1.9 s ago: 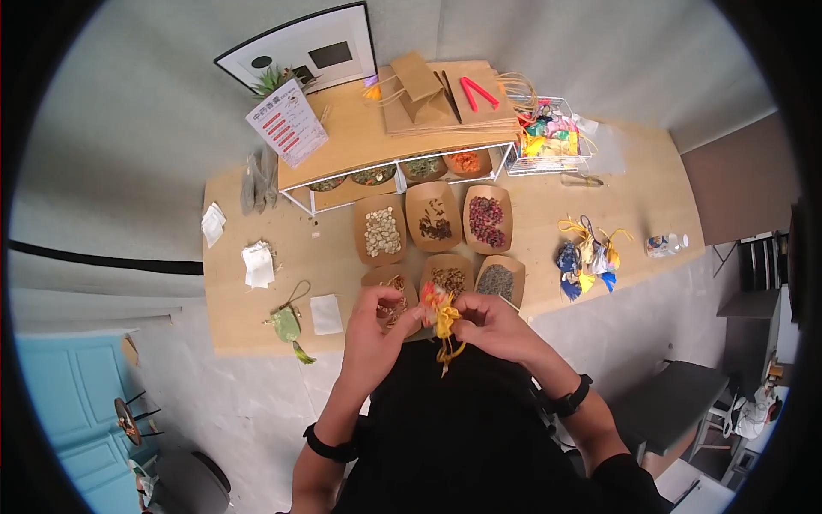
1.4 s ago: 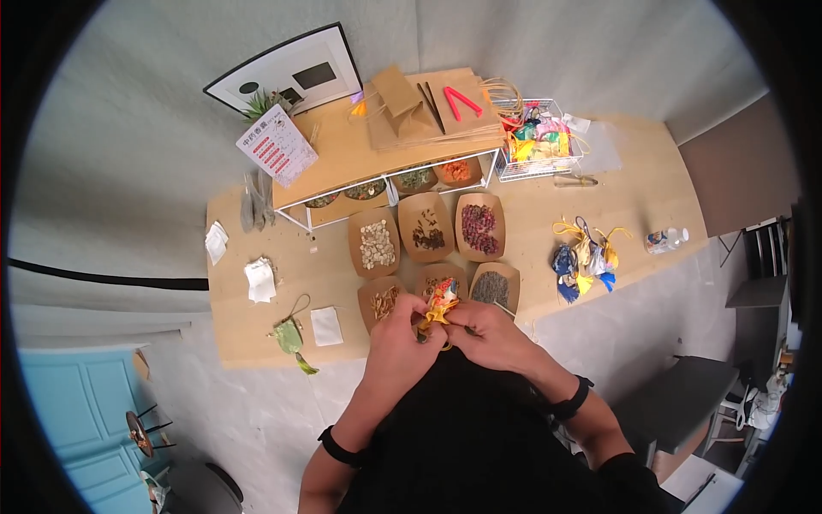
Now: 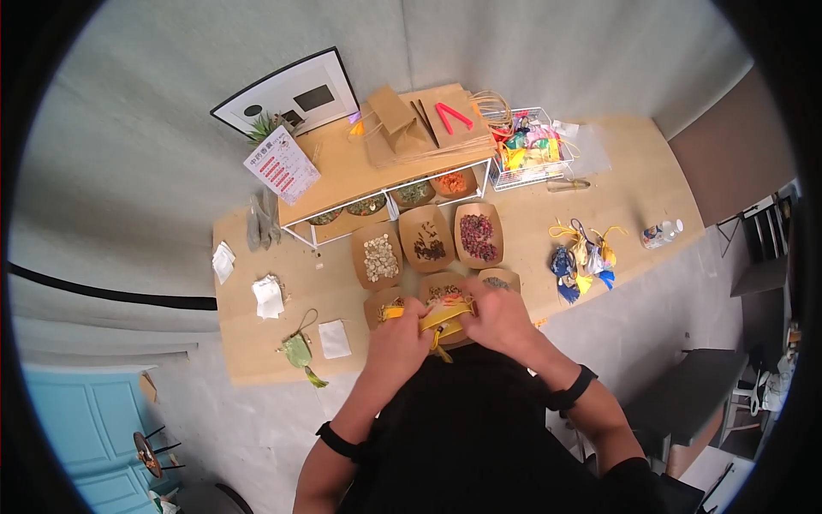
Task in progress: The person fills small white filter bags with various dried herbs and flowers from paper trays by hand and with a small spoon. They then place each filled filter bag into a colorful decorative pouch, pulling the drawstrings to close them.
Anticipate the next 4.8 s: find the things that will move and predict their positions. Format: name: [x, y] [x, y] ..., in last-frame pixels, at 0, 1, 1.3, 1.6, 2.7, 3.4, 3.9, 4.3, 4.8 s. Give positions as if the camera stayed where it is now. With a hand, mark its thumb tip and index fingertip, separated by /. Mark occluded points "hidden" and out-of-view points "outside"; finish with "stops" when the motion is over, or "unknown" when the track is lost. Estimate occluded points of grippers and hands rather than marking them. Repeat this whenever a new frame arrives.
red and yellow patterned pouch: [446, 312] [444, 335] [442, 340] [457, 341] [321, 366] [295, 355] [290, 346] stops
white filter bag: hidden hidden [446, 335] [447, 325] [452, 298] [444, 320] [432, 329] [421, 290] [460, 273]
left hand: [428, 327]/[421, 313] [460, 362]/[447, 285] [461, 357]/[459, 304] [470, 354]/[467, 307] [312, 363]/[321, 359] [297, 358]/[294, 357] [306, 354]/[296, 343] [417, 303]/[420, 282] [447, 271]/[452, 270]
right hand: [463, 311]/[458, 291] [461, 314]/[445, 291] [470, 329]/[473, 315] [473, 334]/[468, 325] [459, 281]/[447, 280] [449, 303]/[441, 308] [441, 312]/[437, 309] [426, 301]/[420, 284] [471, 275]/[472, 269]

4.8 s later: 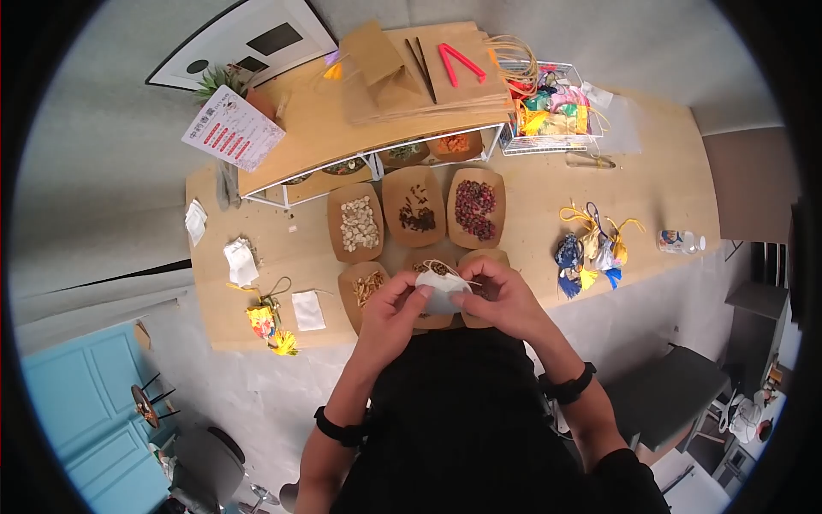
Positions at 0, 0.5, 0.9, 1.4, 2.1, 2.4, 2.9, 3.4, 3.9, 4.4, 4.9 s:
white filter bag: [442, 292] [445, 298] [443, 296] [444, 306] [449, 299] [443, 292] [430, 319] [434, 322] [417, 283] [400, 223] [407, 216]
left hand: [426, 289]/[432, 286] [431, 288]/[432, 281] [425, 292]/[427, 289] [431, 309]/[432, 301] [433, 300]/[436, 274] [457, 326]/[445, 266] [445, 336]/[453, 300] [436, 348]/[448, 323] [414, 310]/[419, 286] [389, 240]/[386, 235] [392, 232]/[384, 230]
right hand: [456, 296]/[458, 286] [459, 299]/[461, 293] [471, 298]/[475, 291] [456, 328]/[457, 308] [454, 329]/[461, 324] [443, 318]/[451, 315] [444, 341]/[449, 320] [444, 339]/[439, 315] [467, 282]/[457, 256] [514, 297]/[510, 286] [531, 305]/[528, 296]

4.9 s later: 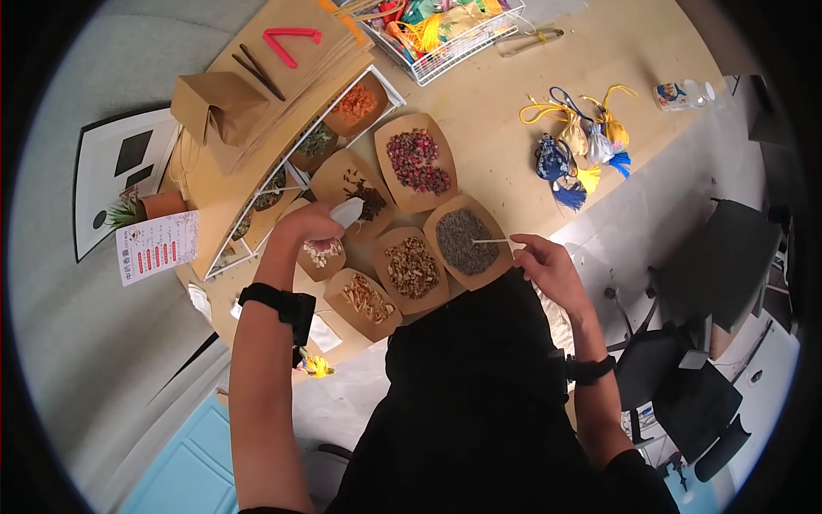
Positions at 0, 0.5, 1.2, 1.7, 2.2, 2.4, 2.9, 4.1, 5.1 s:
white filter bag: [345, 213] [346, 227] [347, 231] [340, 233] [347, 240] [337, 257] [370, 339] [335, 395] [327, 341]
left hand: [337, 238]/[331, 239] [343, 245]/[335, 248] [345, 251]/[336, 259] [340, 251]/[336, 262] [341, 254]/[340, 264] [332, 278]/[342, 277] [346, 386]/[374, 360] [295, 402]/[300, 397] [294, 345]/[298, 343]
right hand: [517, 254]/[513, 241] [525, 260]/[523, 246] [523, 255]/[522, 242] [526, 256]/[525, 243] [527, 249]/[526, 234] [512, 251]/[509, 231] [382, 382]/[357, 350] [324, 432]/[318, 416] [419, 357]/[425, 338]

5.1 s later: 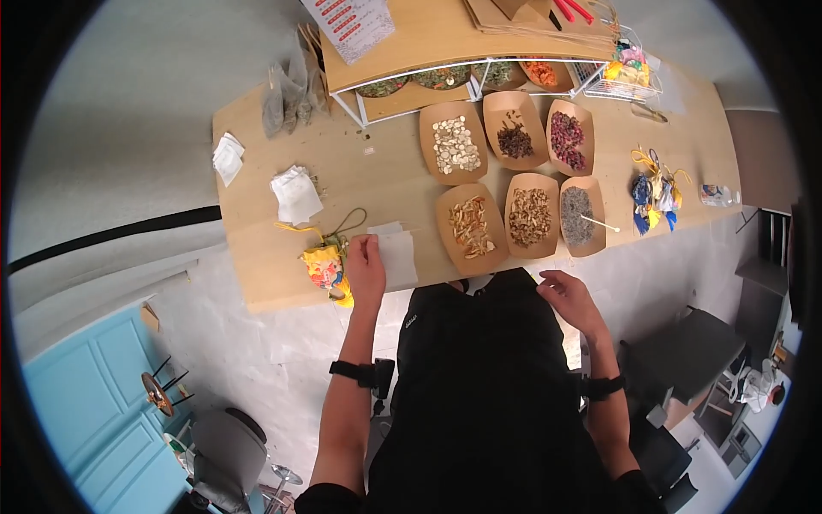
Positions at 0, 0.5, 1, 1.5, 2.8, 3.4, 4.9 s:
white filter bag: [396, 258] [399, 250] [383, 247] stops
plain yellow drawstring pouch: [676, 197] [676, 197] [676, 197] [676, 197] [695, 195] [657, 247] [628, 250]
left hand: [374, 238]/[373, 241] [375, 230]/[376, 235] [416, 250]/[394, 222] [423, 259]/[398, 230] [473, 322]/[481, 336] [654, 263]/[649, 244] [626, 274]/[615, 251]
right hand: [540, 290]/[543, 276] [551, 296]/[552, 285] [559, 305]/[561, 295] [590, 305]/[589, 299] [692, 197]/[692, 198] [659, 270]/[661, 239] [639, 271]/[637, 267]

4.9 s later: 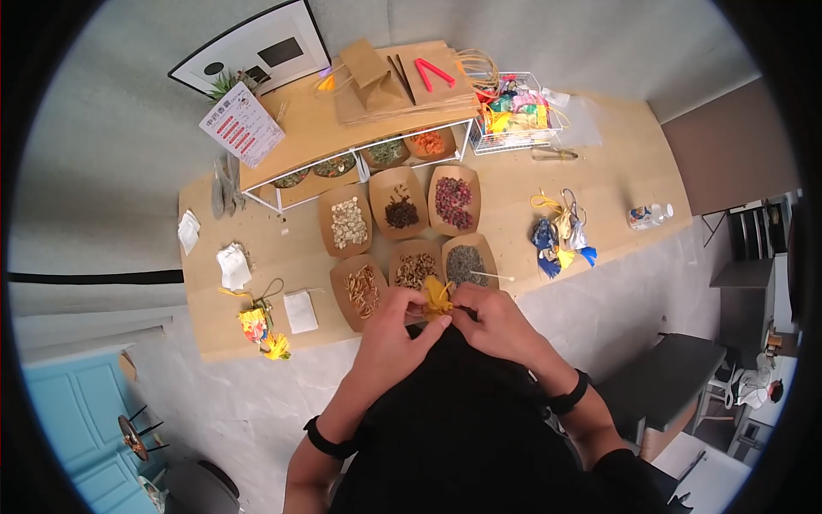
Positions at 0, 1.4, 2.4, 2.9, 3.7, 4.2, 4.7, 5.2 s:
plain yellow drawstring pouch: [437, 297] [421, 304] [415, 357] [440, 358] [479, 314] [441, 311] [247, 326] [248, 318]
white filter bag: hidden hidden [433, 350] [494, 314] [586, 250] [498, 247] [473, 274] [432, 312]
left hand: [436, 318]/[417, 299] [404, 317]/[401, 298] [423, 377]/[432, 330] [455, 388]/[468, 323] [483, 356]/[485, 313] [444, 334]/[447, 316] [248, 338]/[245, 332] [258, 334]/[240, 327]
right hand: [453, 315]/[457, 311] [438, 306]/[434, 277] [453, 353]/[453, 337] [463, 352]/[460, 339] [590, 237]/[586, 224] [495, 219]/[488, 218] [472, 247]/[463, 244] [433, 284]/[430, 278]

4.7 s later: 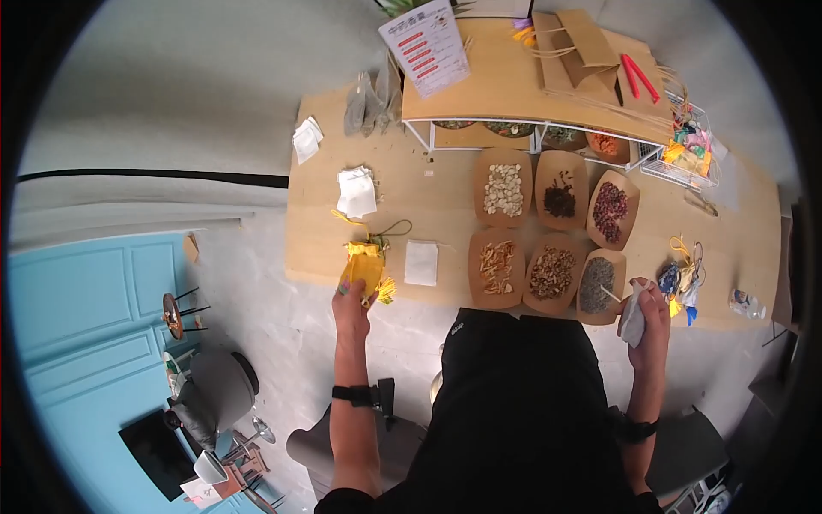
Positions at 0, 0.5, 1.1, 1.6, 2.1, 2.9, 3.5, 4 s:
white filter bag: [633, 316] [585, 337] [560, 326] [589, 321] [588, 351] [574, 358] [575, 383] [562, 384]
left hand: [361, 281]/[357, 272] [368, 274]/[348, 261] [446, 273]/[443, 250] [580, 316]/[580, 307] [581, 333]/[585, 324] [568, 345]/[574, 343] [555, 408]/[573, 396] [528, 387]/[534, 382]
right hand: [645, 292]/[634, 281] [601, 312]/[594, 301] [569, 324]/[573, 300] [579, 337]/[592, 307] [609, 341]/[608, 332] [587, 377]/[597, 365] [590, 419]/[593, 410] [589, 413]/[588, 402]

